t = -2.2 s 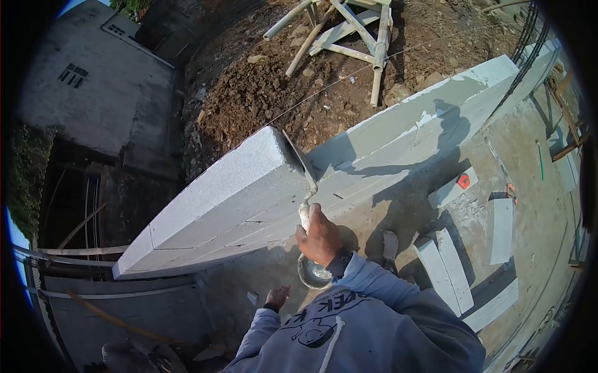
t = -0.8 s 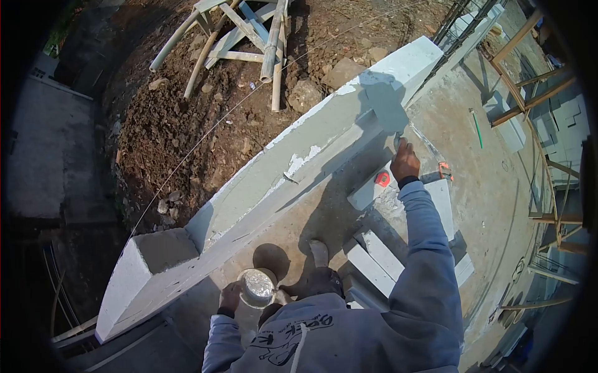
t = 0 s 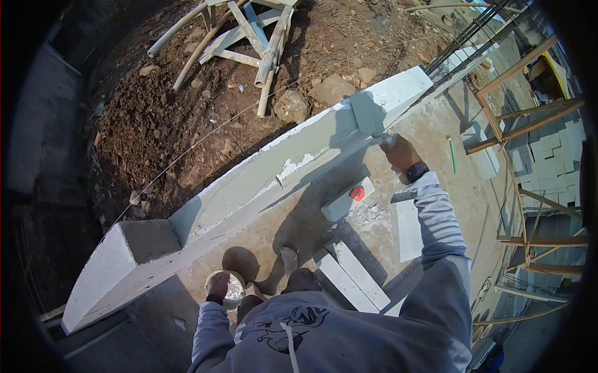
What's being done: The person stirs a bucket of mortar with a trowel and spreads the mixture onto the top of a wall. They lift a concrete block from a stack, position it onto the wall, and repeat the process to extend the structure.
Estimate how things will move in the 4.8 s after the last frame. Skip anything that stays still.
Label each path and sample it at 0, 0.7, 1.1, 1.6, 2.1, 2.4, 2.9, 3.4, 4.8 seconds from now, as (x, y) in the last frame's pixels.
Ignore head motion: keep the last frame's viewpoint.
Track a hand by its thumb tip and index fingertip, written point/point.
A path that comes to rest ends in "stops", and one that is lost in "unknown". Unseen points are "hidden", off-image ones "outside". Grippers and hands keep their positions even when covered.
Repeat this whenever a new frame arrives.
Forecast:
metal mortar trowel: (371, 122) (371, 114) (372, 75) (357, 129) (327, 145) (354, 140) (279, 270) (223, 293) (223, 293)
left hand: (227, 274)/(229, 278) (228, 273)/(232, 277) (227, 283)/(232, 288) (227, 272)/(228, 274) (224, 283)/(226, 284) (220, 288)/(224, 291) (208, 310)/(213, 309) (206, 348)/(204, 344) (319, 257)/(318, 254)
right hand: (381, 141)/(392, 142) (385, 118)/(401, 120) (374, 80)/(389, 87) (366, 149)/(378, 151) (338, 183)/(345, 184) (347, 179)/(360, 177) (264, 299)/(274, 289) (224, 314)/(232, 315) (368, 308)/(379, 312)

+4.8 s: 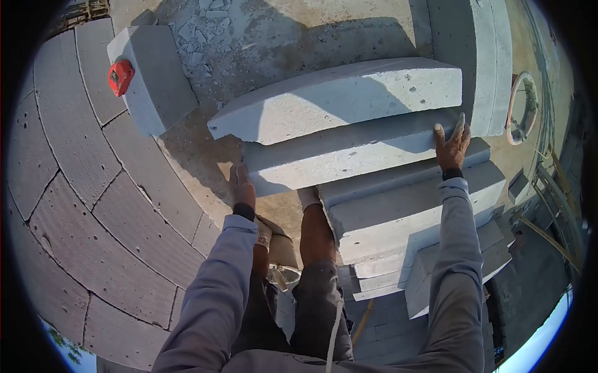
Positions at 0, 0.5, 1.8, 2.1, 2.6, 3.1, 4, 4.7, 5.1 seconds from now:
long white concrete block: (350, 154) (348, 150) outside outside outside outside outside outside outside
left hand: (243, 168)/(243, 161) (243, 163)/(242, 157) outside/(149, 366) outside/(148, 356) outside outside outside outside outside
right hand: (434, 127)/(464, 115) (376, 157)/(370, 130) unknown

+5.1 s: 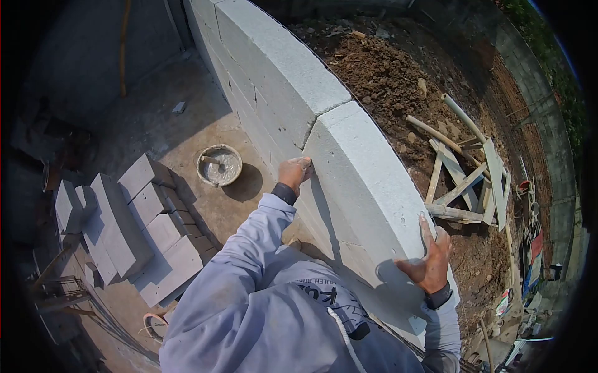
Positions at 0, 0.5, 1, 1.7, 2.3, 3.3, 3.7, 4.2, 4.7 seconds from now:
long white concrete block: (369, 185) (371, 185) (370, 186) (369, 179) (372, 183) (412, 239) (405, 241) stops
left hand: (309, 158)/(311, 159) (307, 160)/(309, 159) (308, 158)/(310, 160) (308, 159)/(311, 161) (304, 125)/(294, 122) (320, 106)/(319, 111) (321, 104)/(319, 108) (320, 104)/(317, 105) (314, 103)/(308, 103)
right hand: (399, 265)/(425, 217) (406, 265)/(426, 216) (403, 260)/(424, 217) (404, 259)/(424, 218) (403, 260)/(426, 218) (413, 316)/(437, 312) (410, 307)/(422, 301) (404, 307)/(418, 299) (411, 312)/(421, 300)

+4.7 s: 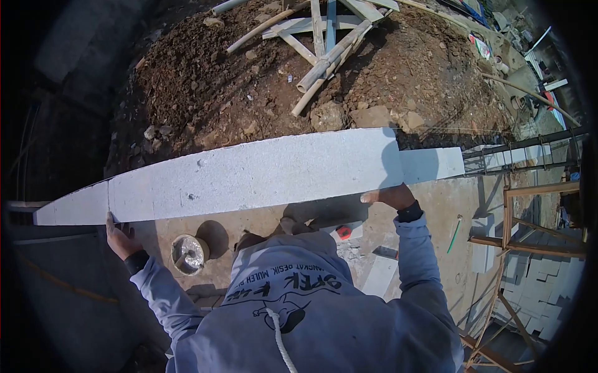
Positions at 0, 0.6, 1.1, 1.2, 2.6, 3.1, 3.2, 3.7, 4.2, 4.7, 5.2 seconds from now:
long white concrete block: (252, 175) (260, 175) (262, 176) (262, 176) (245, 180) (241, 183) (241, 183) (254, 183) (252, 179) (250, 181) (244, 180)
left hand: (108, 216)/(113, 212) (106, 217)/(111, 214) (105, 216)/(110, 214) (105, 216)/(110, 214) (108, 218)/(114, 214) (111, 220)/(113, 215) (110, 221)/(113, 216) (108, 218)/(112, 215) (108, 216)/(111, 213) (117, 210)/(108, 200) (116, 214)/(108, 200)
right hand: (364, 201)/(371, 169) (358, 199)/(356, 172) (356, 195)/(350, 176) (356, 195)/(350, 176) (361, 193)/(355, 185) (362, 196)/(358, 187) (362, 195)/(357, 186) (363, 193)/(354, 183) (356, 197)/(356, 178) stops

